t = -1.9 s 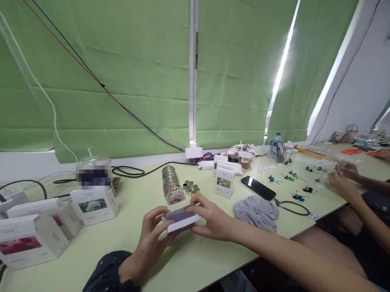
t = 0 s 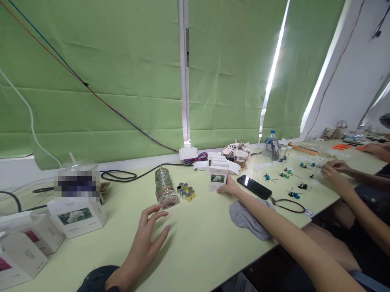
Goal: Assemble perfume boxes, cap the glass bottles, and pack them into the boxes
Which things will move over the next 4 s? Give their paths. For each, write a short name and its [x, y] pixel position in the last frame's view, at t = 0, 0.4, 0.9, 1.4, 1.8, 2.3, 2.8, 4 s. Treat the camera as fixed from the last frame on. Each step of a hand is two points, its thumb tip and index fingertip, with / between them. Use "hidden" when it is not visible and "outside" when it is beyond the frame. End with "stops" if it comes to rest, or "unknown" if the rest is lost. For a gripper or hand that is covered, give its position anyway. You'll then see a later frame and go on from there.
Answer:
white perfume box with green picture: [77, 216] [77, 216] [77, 216] [77, 216] [77, 220] [85, 222] [97, 221] [147, 234]
white cardboard insert: [233, 167] [233, 167] [233, 167] [231, 168] [231, 164] [231, 148] [179, 236] [186, 237]
left hand: [166, 225]/[168, 215] [165, 224]/[167, 215] [111, 209]/[94, 199] [90, 215]/[51, 203] [95, 212]/[60, 200] [103, 210]/[66, 201] [108, 211]/[86, 204] [138, 227]/[145, 222]
right hand: [218, 189]/[222, 170] [220, 189]/[220, 173] [234, 175]/[230, 171] [234, 174]/[234, 176] [234, 167]/[235, 168] [240, 161]/[239, 162] [207, 229]/[204, 237] [203, 246]/[184, 219]

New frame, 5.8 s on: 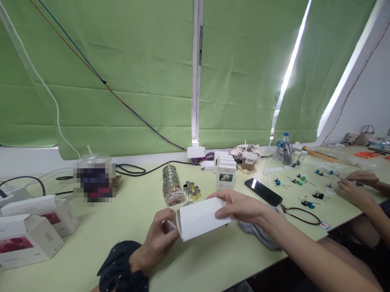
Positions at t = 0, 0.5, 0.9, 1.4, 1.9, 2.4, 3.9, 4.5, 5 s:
white perfume box with green picture: [171, 227] [189, 234] [189, 236] [190, 236] [189, 233] [190, 234] [187, 228] [189, 224] [192, 223]
white cardboard insert: [204, 218] [212, 216] [209, 215] [208, 213] [208, 210] [204, 215] [187, 206] hidden hidden
left hand: [176, 229]/[177, 223] [189, 239]/[199, 237] [191, 238]/[200, 237] [189, 237]/[198, 236] [188, 235]/[197, 229] [189, 237]/[193, 217] [177, 222]/[182, 222] [181, 217]/[178, 201] [185, 222]/[188, 207]
right hand: [215, 218]/[207, 203] [219, 217]/[217, 205] [213, 216]/[216, 199] [209, 206]/[223, 197] [225, 198]/[220, 196] [217, 202]/[211, 197] [214, 201]/[204, 199] [207, 224]/[201, 212] [201, 227]/[199, 209]

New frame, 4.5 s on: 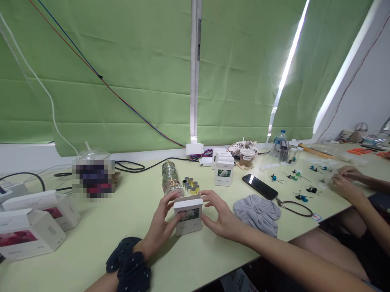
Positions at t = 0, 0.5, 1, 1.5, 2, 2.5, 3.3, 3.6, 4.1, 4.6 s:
white perfume box with green picture: [188, 217] [191, 215] [224, 185] [224, 181] stops
white perfume box with pink picture: [24, 235] [24, 235] [24, 235] [24, 235] [24, 235] [24, 235] [14, 246] outside [139, 208] [153, 210]
white cardboard insert: [194, 148] [194, 148] [194, 148] [194, 148] [194, 148] [190, 152] [192, 148] [145, 186] [180, 245] [188, 243]
left hand: [181, 210]/[178, 195] [185, 215]/[187, 201] [174, 210]/[174, 196] [129, 214]/[133, 209] unknown
right hand: [205, 216]/[200, 204] [200, 220]/[198, 202] [229, 188]/[228, 182] [229, 186]/[228, 180] [221, 196]/[227, 199] [185, 157]/[193, 151] [184, 149]/[196, 141] [155, 200]/[152, 170] [188, 277]/[171, 233] [190, 252]/[195, 207]

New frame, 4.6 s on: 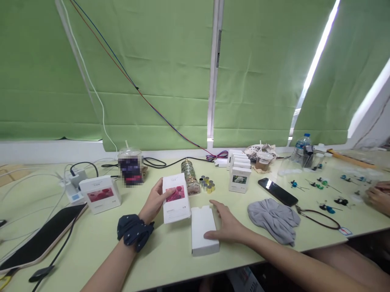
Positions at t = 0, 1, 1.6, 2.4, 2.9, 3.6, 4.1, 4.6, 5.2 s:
white perfume box with pink picture: [175, 199] [186, 212] [187, 211] [192, 216] [200, 221] [203, 218] stops
white cardboard insert: [204, 230] [213, 201] [215, 202] [222, 184] [203, 189] [203, 191] [208, 190] [208, 193] [205, 199]
left hand: [176, 189]/[173, 182] [186, 198]/[186, 196] [186, 198]/[188, 194] [190, 206]/[188, 209] [198, 213]/[197, 213] [198, 209]/[189, 195] [198, 209]/[193, 194] [198, 209]/[193, 197] [199, 211]/[196, 193]
right hand: [205, 239]/[210, 202] [215, 212]/[218, 195] [215, 205]/[215, 199] [220, 192]/[221, 186] [202, 200]/[202, 190] [207, 204]/[204, 191] [210, 205]/[207, 194] [217, 192]/[216, 178] [214, 197]/[211, 197]

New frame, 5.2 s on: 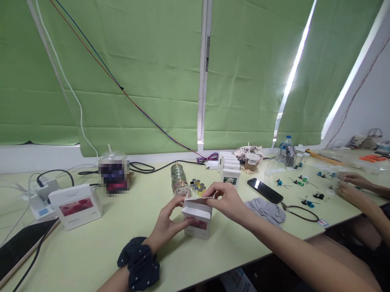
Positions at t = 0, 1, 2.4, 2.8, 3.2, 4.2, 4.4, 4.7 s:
white perfume box with pink picture: [197, 223] [204, 212] [233, 182] stops
white perfume box with pink picture: [76, 207] [76, 207] hidden [126, 199] [127, 199] [196, 217] stops
white cardboard insert: [212, 165] [212, 165] [212, 165] [211, 164] [209, 168] [198, 189] [202, 189] [203, 192]
right hand: [206, 201]/[203, 201] [207, 224]/[204, 207] [216, 197]/[216, 199] [205, 170]/[206, 164] unknown

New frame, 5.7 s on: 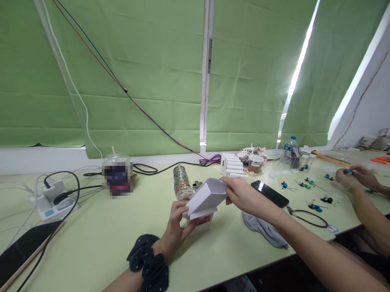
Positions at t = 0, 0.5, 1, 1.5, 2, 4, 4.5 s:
white perfume box with pink picture: [200, 218] [199, 220] [200, 217] [199, 216] [200, 216] [236, 185] [236, 182]
white cardboard insert: [207, 198] [204, 202] [201, 200] [198, 205] hidden hidden hidden
left hand: [194, 218]/[188, 208] [194, 217]/[190, 208] [194, 216]/[190, 209] [192, 215]/[191, 212] [191, 213]/[195, 208] [241, 197]/[223, 174] unknown
right hand: [228, 190]/[221, 196] [222, 188]/[217, 197] [210, 191]/[211, 200] [205, 198]/[204, 211] [202, 194]/[198, 194] [238, 197]/[234, 184] [238, 194]/[232, 181]

